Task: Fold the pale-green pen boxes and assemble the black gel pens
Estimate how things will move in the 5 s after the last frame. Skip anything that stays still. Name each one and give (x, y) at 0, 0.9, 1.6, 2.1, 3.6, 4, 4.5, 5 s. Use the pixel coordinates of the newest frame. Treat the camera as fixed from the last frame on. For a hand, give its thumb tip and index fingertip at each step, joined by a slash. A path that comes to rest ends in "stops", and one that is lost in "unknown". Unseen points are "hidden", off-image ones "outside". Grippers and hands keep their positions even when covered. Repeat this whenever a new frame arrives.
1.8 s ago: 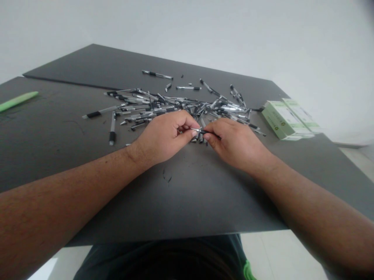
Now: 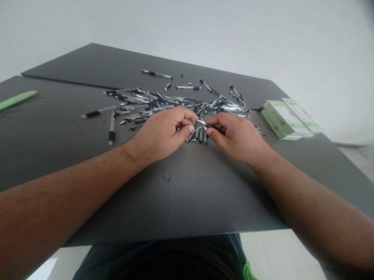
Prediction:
black gel pen: (214, 128) (215, 136) (218, 126) (215, 130) (209, 131) (209, 130) stops
clear pen cap: hidden (205, 136) (203, 137) (197, 142) (195, 127) stops
left hand: (189, 127)/(195, 123) (188, 128)/(194, 122) (193, 138)/(202, 133) (195, 145)/(199, 145) (193, 130)/(190, 129) (190, 125)/(191, 126) (190, 125)/(189, 127) (190, 127)/(188, 128)
right hand: (208, 131)/(206, 130) (213, 141)/(208, 137) (210, 140)/(210, 134) (205, 147)/(206, 140) (209, 132)/(202, 135) stops

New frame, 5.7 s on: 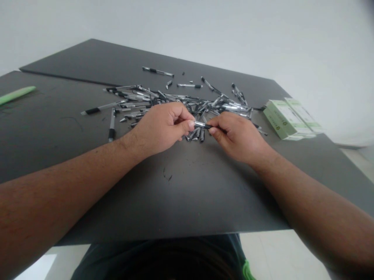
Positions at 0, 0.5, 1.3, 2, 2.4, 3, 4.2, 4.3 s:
black gel pen: (210, 128) (211, 128) (215, 114) (157, 77) (158, 74) stops
clear pen with black grip: (190, 86) (190, 86) (190, 86) hidden hidden (175, 89) hidden hidden
loose pen cap: (169, 83) (169, 83) (169, 83) hidden hidden (162, 85) hidden hidden
left hand: (192, 126)/(190, 127) (192, 124)/(189, 127) (198, 139)/(197, 143) (202, 150)/(197, 151) (202, 148)/(198, 149) (203, 150)/(197, 152) stops
right hand: (210, 130)/(205, 131) (209, 130)/(204, 131) (217, 118)/(208, 114) (161, 80)/(159, 79) (158, 76)/(157, 70) (167, 87)/(162, 90) (181, 100)/(181, 103) (182, 102)/(182, 105)

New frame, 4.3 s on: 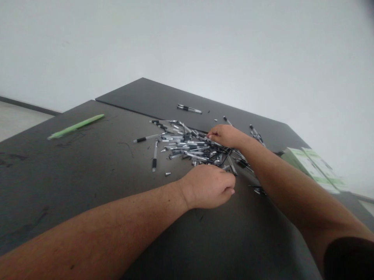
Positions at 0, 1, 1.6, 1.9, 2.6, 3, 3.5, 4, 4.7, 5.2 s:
left hand: (232, 191)/(225, 192) (231, 191)/(226, 193) (230, 191)/(225, 192) (230, 190)/(226, 193) (230, 191)/(225, 193) (230, 191)/(226, 193) (230, 191)/(226, 193) (229, 187)/(225, 189) (230, 184)/(226, 187) (224, 176)/(221, 178)
right hand: (209, 136)/(207, 138) (219, 130)/(213, 130) (224, 136)/(216, 137) (224, 142)/(217, 143) (216, 135)/(209, 134) (216, 139)/(207, 140) (243, 140)/(232, 139) (262, 155)/(250, 154) (249, 169)/(239, 163) (239, 174)/(229, 170)

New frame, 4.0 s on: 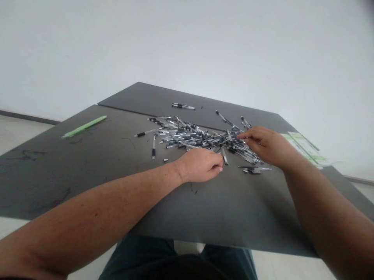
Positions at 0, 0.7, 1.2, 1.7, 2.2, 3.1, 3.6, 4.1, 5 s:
clear pen barrel with black grip: hidden hidden (228, 157) (229, 154) (240, 152) hidden hidden (240, 154) (245, 141)
thin ink refill: hidden hidden hidden hidden hidden (219, 145) (219, 148) (224, 152) (208, 138)
left hand: (219, 167)/(215, 170) (218, 164)/(216, 167) (213, 158)/(212, 161) (213, 158)/(212, 160) (211, 152)/(209, 154) (210, 152)/(209, 154) (209, 152)/(208, 154) (214, 153)/(213, 153) (201, 133)/(201, 137)
right hand: (245, 138)/(237, 139) (237, 153)/(229, 149) (229, 158)/(221, 156) (235, 157)/(230, 153) (244, 155)/(240, 154) (225, 148)/(219, 144) (227, 149)/(224, 147) (231, 153)/(227, 151) (245, 145)/(243, 145)

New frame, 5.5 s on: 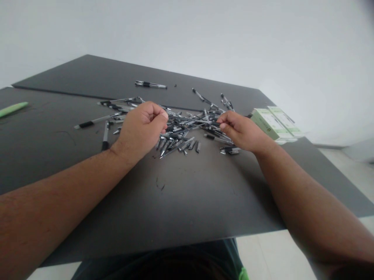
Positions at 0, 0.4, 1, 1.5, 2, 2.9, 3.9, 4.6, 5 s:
clear pen barrel with black grip: (221, 123) (222, 124) (216, 128) (203, 140) (204, 140) (211, 134) stops
thin ink refill: (176, 122) (177, 122) (188, 127) (189, 139) hidden hidden hidden hidden hidden
silver pen tip cone: hidden hidden hidden hidden hidden (185, 152) (186, 153) (186, 132) (186, 131)
left hand: (164, 116)/(163, 121) (165, 117)/(164, 121) (174, 126)/(174, 129) (186, 139)/(186, 141) (183, 139)/(184, 138) (181, 148)/(187, 149) (184, 153)/(185, 155) (181, 135)/(184, 133) (182, 134)/(184, 132)
right hand: (220, 126)/(218, 126) (220, 127)/(219, 126) (216, 130)/(214, 131) (204, 142)/(201, 143) (205, 142)/(203, 142) (209, 138)/(209, 136) stops

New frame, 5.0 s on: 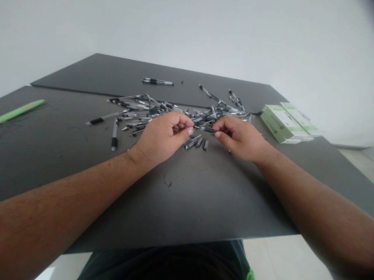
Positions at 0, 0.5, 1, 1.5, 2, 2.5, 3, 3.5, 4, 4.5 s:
clear pen barrel with black grip: (217, 132) (217, 134) (213, 137) (213, 138) (213, 139) stops
silver pen tip cone: (193, 128) (193, 129) (195, 135) (196, 136) stops
left hand: (189, 131)/(191, 129) (189, 132)/(192, 130) (191, 137)/(194, 136) (192, 136)/(194, 137) (191, 137)/(193, 138) stops
right hand: (217, 136)/(215, 134) (217, 136)/(214, 136) (214, 139)/(211, 140) (213, 139)/(208, 141) (213, 143)/(212, 140) (212, 143)/(211, 141) (213, 144)/(212, 142) stops

